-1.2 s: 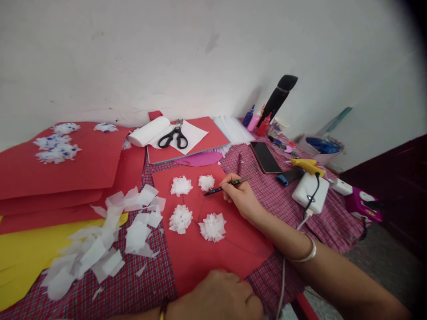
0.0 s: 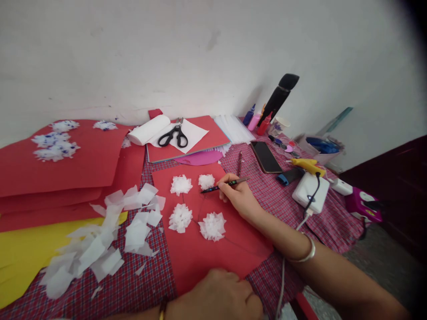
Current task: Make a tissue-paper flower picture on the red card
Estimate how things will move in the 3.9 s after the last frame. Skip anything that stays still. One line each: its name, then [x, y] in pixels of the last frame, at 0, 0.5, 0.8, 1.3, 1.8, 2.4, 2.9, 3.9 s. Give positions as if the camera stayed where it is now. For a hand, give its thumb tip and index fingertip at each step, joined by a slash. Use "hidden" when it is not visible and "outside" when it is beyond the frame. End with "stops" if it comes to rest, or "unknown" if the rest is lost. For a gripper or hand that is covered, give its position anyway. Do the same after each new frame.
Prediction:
black pen: [220, 187] [222, 188] [222, 188] [224, 186] [223, 197] stops
right hand: [219, 183]/[221, 188] [221, 182]/[224, 188] [221, 183]/[223, 188] [227, 177]/[225, 184] [225, 191]/[226, 194] [220, 194]/[224, 198] stops

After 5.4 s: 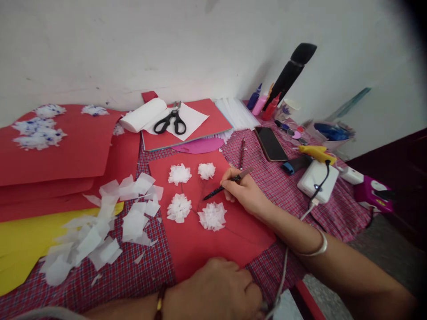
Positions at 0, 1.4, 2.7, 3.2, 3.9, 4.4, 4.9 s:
black pen: [223, 188] [212, 179] [212, 177] [216, 181] stops
left hand: [260, 317]/[246, 301] [256, 309]/[245, 302] [252, 304]/[243, 302] [252, 303]/[243, 303] [251, 304]/[243, 301] [254, 309]/[244, 303] [260, 311]/[245, 302]
right hand: [221, 183]/[225, 187] [208, 172]/[212, 178] [210, 171]/[213, 177] [214, 174]/[217, 180] [213, 174]/[216, 181] [214, 174]/[218, 181] [216, 173]/[217, 176]

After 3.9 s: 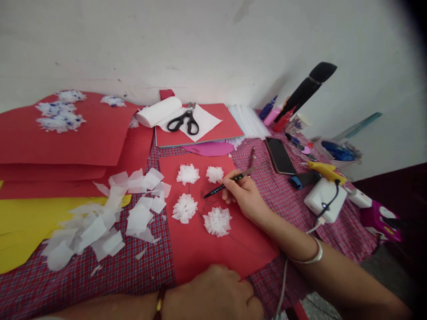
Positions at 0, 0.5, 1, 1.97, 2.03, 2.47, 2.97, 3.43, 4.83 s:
black pen: [223, 186] [225, 185] [226, 185] [214, 182] [213, 182] [208, 184] stops
left hand: [248, 318]/[241, 314] outside/[242, 315] outside/[243, 315] unknown
right hand: [223, 178]/[225, 185] [224, 179]/[227, 185] [227, 178]/[227, 181] [216, 180]/[214, 183] [215, 180]/[212, 182] [208, 186]/[203, 183] [207, 186]/[201, 182] [210, 183]/[206, 183] [208, 184]/[203, 182]

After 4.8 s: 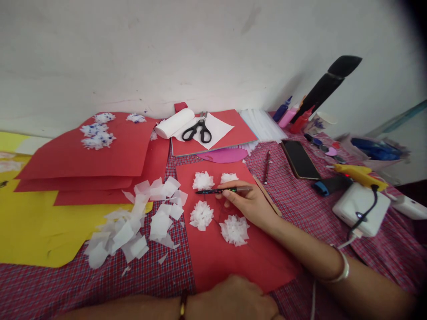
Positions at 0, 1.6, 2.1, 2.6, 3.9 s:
black pen: [221, 191] [233, 187] [234, 189] [231, 192] [240, 183]
right hand: [223, 192]/[218, 189] [236, 183]/[234, 187] [238, 185]/[235, 189] [233, 187]/[232, 191] [241, 177]/[240, 183]

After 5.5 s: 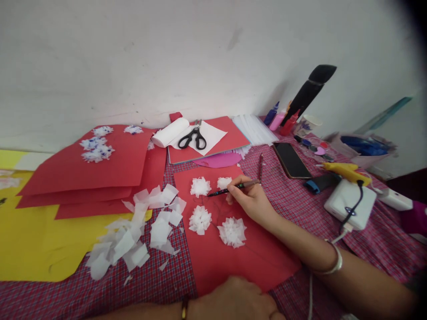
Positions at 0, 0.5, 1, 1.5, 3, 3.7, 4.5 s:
black pen: [229, 189] [223, 194] [221, 195] [234, 190] [303, 233] [279, 235] [231, 213]
right hand: [229, 186]/[230, 192] [222, 192]/[224, 196] [219, 195]/[219, 197] [231, 187]/[233, 191] [317, 224]/[306, 228] [287, 226]/[283, 229] [228, 206]/[231, 212]

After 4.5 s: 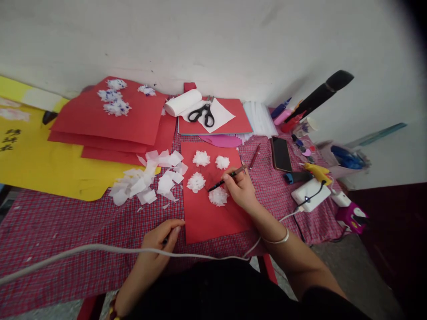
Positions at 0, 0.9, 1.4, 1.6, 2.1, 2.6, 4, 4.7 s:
black pen: [224, 180] [221, 180] [215, 183] [214, 184] [222, 181] [222, 181] [253, 203] [254, 204]
small black pen cap: [165, 241] [165, 240] hidden hidden hidden hidden [172, 246] [171, 242]
left hand: [178, 228]/[185, 225] [178, 228]/[185, 224] [180, 227]/[189, 219] [180, 227]/[189, 220] [180, 226]/[188, 220] [180, 226]/[188, 221] [187, 236]/[195, 229] [184, 234]/[189, 225]
right hand: [224, 175]/[224, 180] [219, 176]/[219, 181] [213, 179]/[213, 184] [212, 179]/[213, 184] [220, 176]/[221, 182] [220, 176]/[221, 182] [258, 200]/[256, 201] [255, 201]/[254, 202]

